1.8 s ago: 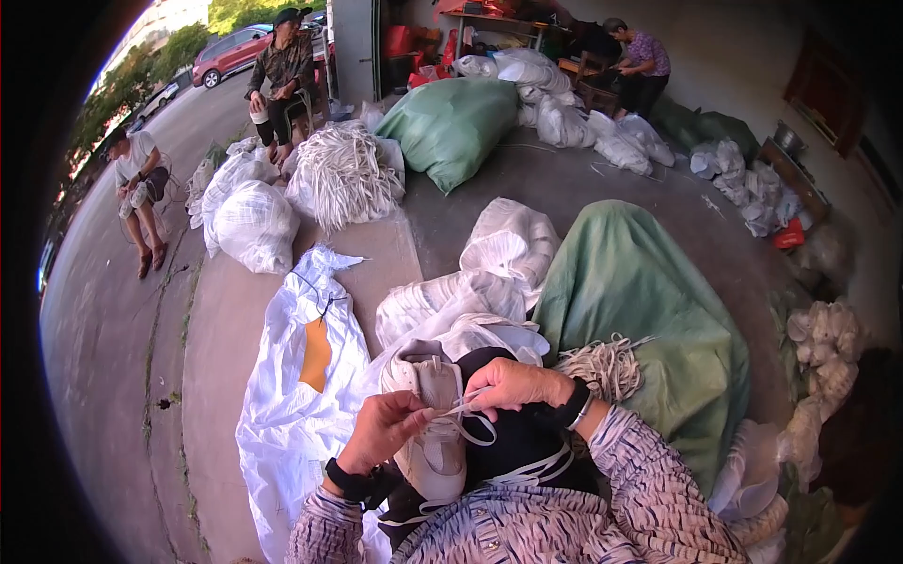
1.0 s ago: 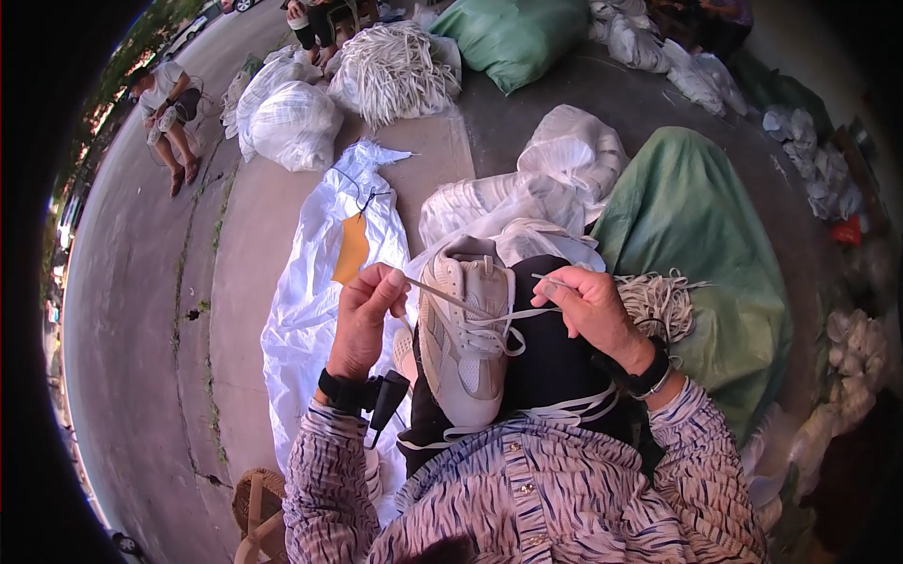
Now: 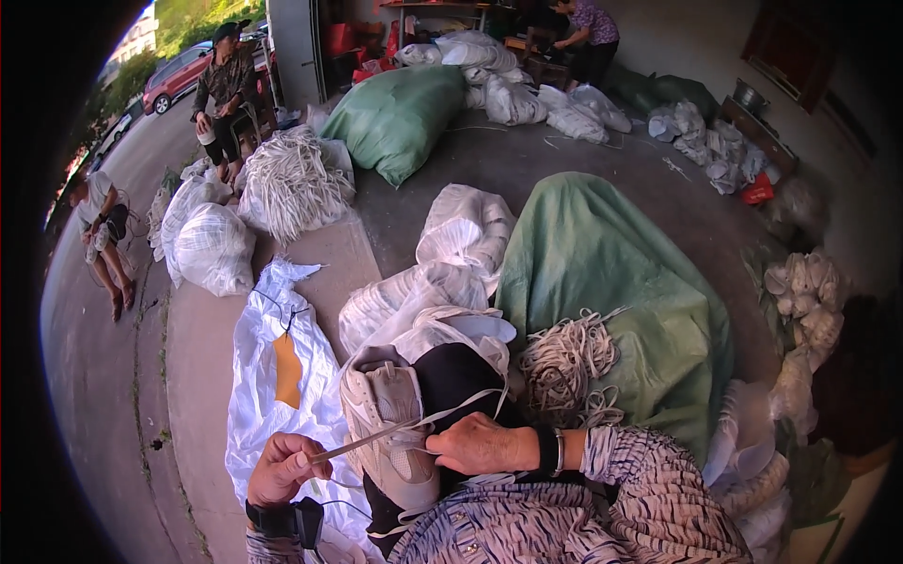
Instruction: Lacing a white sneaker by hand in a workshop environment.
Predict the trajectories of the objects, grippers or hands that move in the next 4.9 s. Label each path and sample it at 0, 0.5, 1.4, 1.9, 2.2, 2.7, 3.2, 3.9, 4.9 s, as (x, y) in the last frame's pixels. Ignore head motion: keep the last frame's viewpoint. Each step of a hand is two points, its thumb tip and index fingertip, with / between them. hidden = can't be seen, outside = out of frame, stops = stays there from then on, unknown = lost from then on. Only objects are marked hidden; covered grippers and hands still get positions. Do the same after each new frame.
white sneaker: (391, 430) (399, 428) (401, 424) (388, 395) stops
white shoelace: (402, 429) (385, 421) (381, 416) (378, 418) (406, 414) hidden hidden hidden hidden
left hand: (309, 454)/(326, 470) (292, 428)/(316, 434) (208, 402)/(221, 389) (162, 416)/(167, 392) (173, 437)/(173, 426) (390, 480)/(386, 476) (398, 473)/(397, 471) (400, 471)/(392, 472) (402, 474)/(391, 475)
right hand: (439, 455)/(446, 448) (424, 431)/(426, 425) (430, 414)/(423, 410) (442, 423)/(440, 417) (459, 407)/(463, 410) (463, 424)/(463, 436) (466, 411)/(459, 425) stops

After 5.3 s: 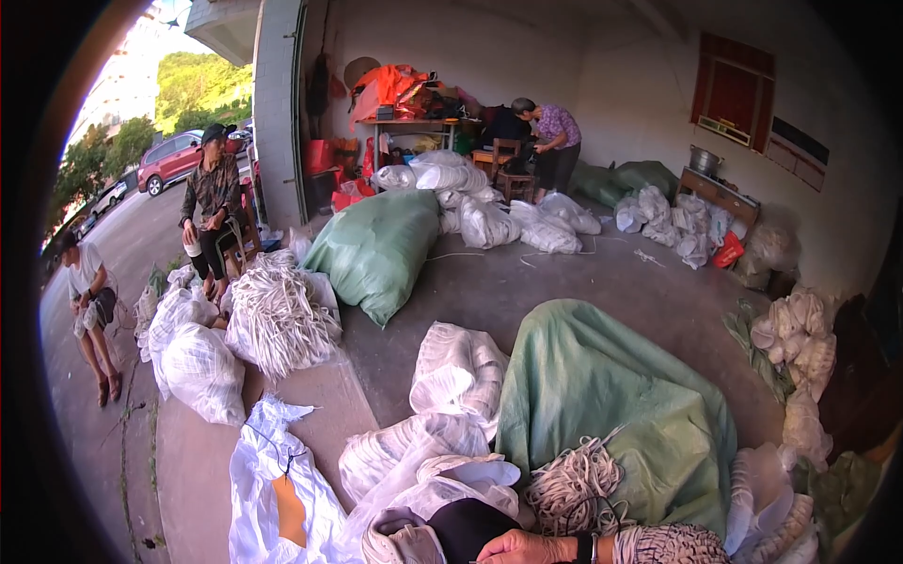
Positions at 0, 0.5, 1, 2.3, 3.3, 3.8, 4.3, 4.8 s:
white sneaker: (404, 544) outside (406, 550) (398, 534) (409, 562) outside stops
white shoelace: hidden outside (428, 563) hidden outside stops

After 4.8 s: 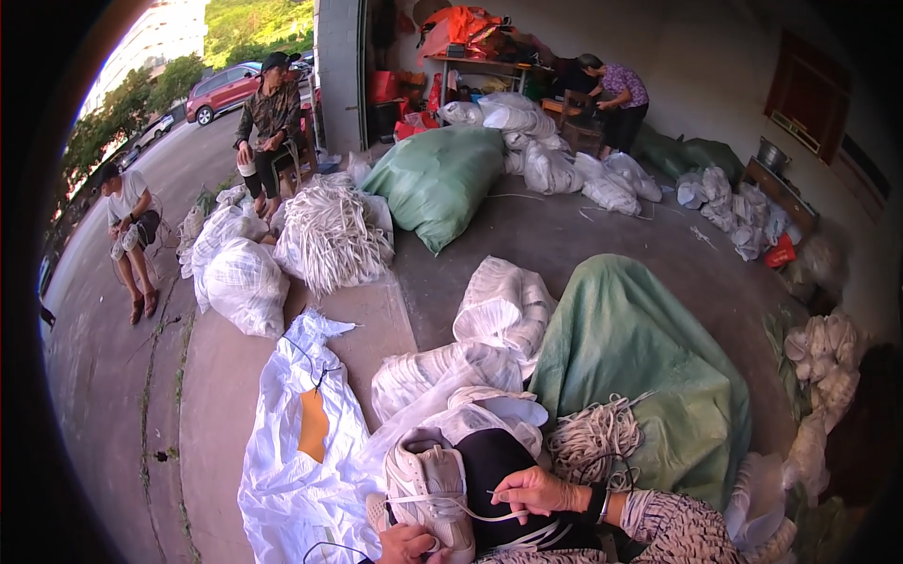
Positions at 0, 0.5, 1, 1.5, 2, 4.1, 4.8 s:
white sneaker: (427, 496) (429, 498) (430, 498) (430, 498) (428, 492) (429, 498) (423, 473)
white shoelace: (454, 505) (454, 504) (452, 504) (451, 503) (455, 504) (453, 502) (540, 408)

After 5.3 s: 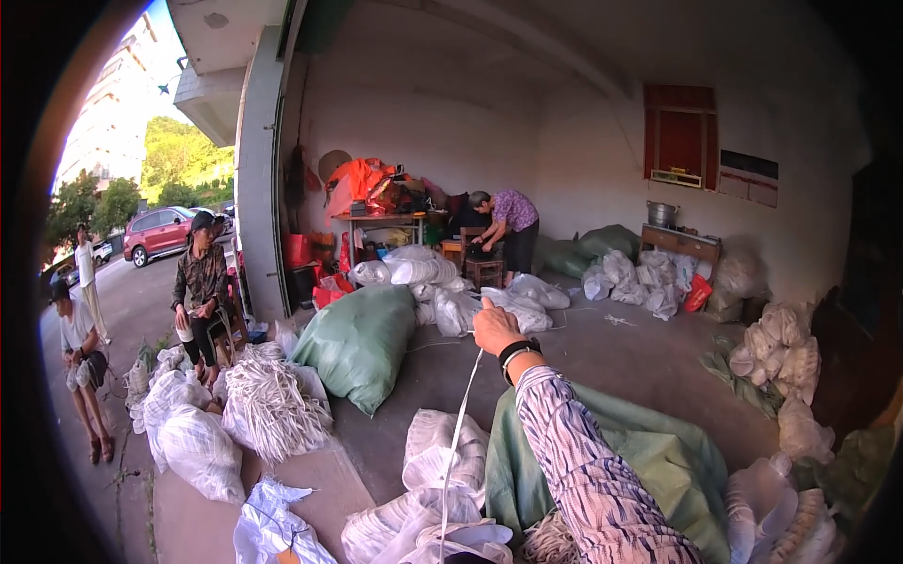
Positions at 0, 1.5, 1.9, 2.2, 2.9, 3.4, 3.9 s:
white shoelace: (453, 451) outside outside outside outside outside outside
right hand: (478, 333)/(481, 329) outside outside outside (542, 552)/(538, 561) (550, 530)/(547, 530) outside

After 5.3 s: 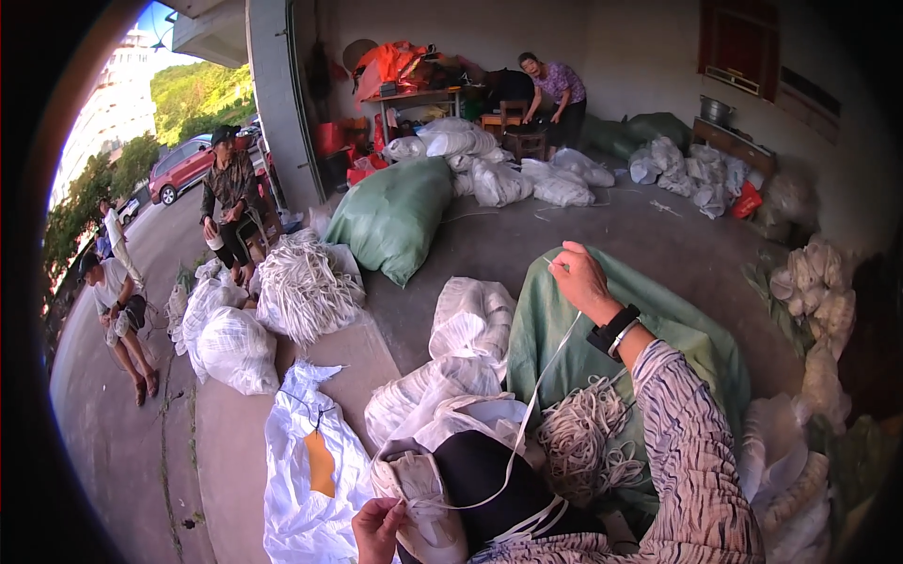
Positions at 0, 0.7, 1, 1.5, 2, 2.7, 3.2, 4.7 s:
white sneaker: (420, 501) hidden hidden hidden hidden (407, 474) stops
white shoelace: (494, 493) (525, 356) (519, 333) (513, 337) (513, 389) (462, 458) (459, 464) (434, 505)
right hand: (552, 266)/(555, 267) (561, 210)/(563, 201) (570, 200)/(570, 190) (572, 208)/(572, 199) (542, 283)/(543, 282) (541, 467)/(535, 460) (538, 476)/(534, 471) (460, 497)/(465, 492)

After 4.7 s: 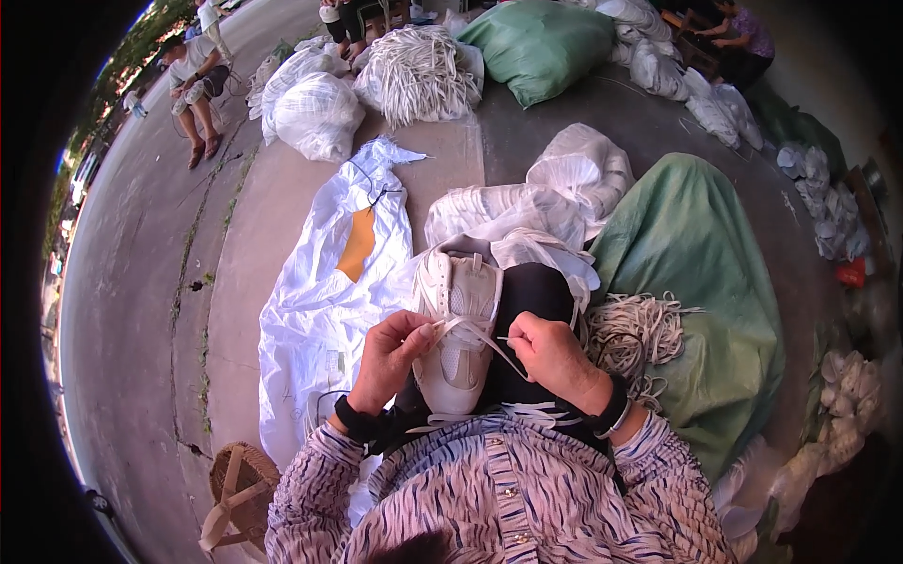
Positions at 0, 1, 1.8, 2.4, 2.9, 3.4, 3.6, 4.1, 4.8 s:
left hand: (432, 329)/(434, 331) (429, 314)/(432, 324) (425, 303)/(422, 312) (425, 308)/(422, 316) (430, 309)/(430, 317) (433, 309)/(431, 304) (436, 297)/(449, 285) (441, 313)/(445, 309) (451, 269)/(454, 273)
right hand: (506, 336)/(514, 333) (499, 320)/(504, 315) (497, 324)/(499, 321) (501, 325)/(500, 319) (508, 322)/(506, 316) (504, 320)/(501, 312) (499, 322)/(494, 315) (493, 321)/(494, 314) (489, 279)/(490, 278)

